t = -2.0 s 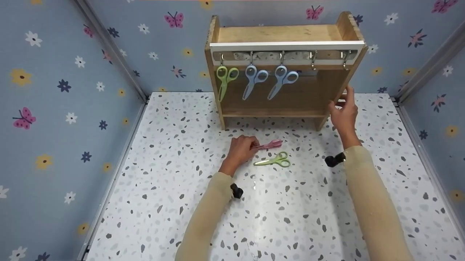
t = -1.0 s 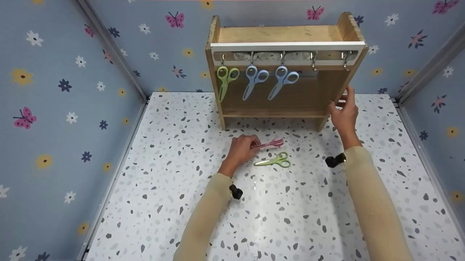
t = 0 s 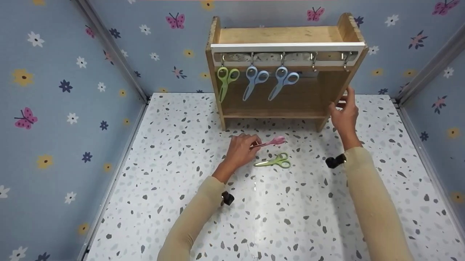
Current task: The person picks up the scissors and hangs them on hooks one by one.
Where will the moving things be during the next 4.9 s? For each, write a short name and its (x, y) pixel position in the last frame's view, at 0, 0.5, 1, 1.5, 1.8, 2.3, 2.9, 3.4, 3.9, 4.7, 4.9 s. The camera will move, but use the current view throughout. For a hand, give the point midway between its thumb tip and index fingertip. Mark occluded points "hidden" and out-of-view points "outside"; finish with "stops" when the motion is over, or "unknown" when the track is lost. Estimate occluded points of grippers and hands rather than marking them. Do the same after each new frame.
pink scissors: (272, 142) (275, 140) (279, 136) (284, 131) (288, 128) (295, 120) (301, 114) (307, 103) (309, 94) (311, 84) (311, 84)
left hand: (255, 142) (258, 140) (261, 137) (267, 134) (271, 131) (277, 123) (283, 117) (287, 109) (290, 102) (294, 94) (294, 95)

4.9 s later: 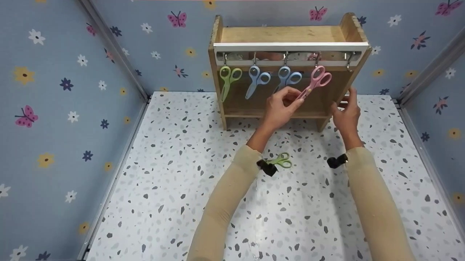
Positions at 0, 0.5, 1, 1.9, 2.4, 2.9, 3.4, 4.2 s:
left hand: (296, 95) (295, 96) (293, 100) (292, 103) (288, 109) (285, 116) (277, 126) (264, 134)

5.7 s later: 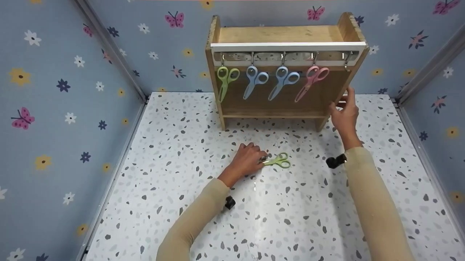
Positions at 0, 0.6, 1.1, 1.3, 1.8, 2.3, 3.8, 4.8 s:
green scissors: (275, 162) (275, 161) (275, 162) (275, 162) (275, 164) (276, 161) (294, 140) (308, 120)
left hand: (259, 156) (258, 158) (258, 159) (258, 160) (257, 161) (258, 159) (274, 141) (288, 125)

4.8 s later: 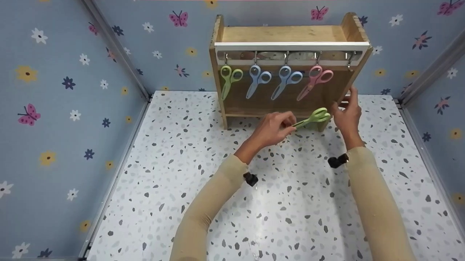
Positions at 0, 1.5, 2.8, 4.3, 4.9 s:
green scissors: (310, 120) (340, 90) (340, 85) stops
left hand: (290, 124) (315, 99) stops

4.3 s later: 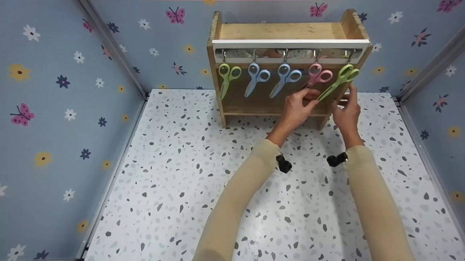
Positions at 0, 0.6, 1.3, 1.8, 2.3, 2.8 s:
left hand: (313, 95) (316, 95) (313, 97) (312, 99) (311, 100) (305, 102)

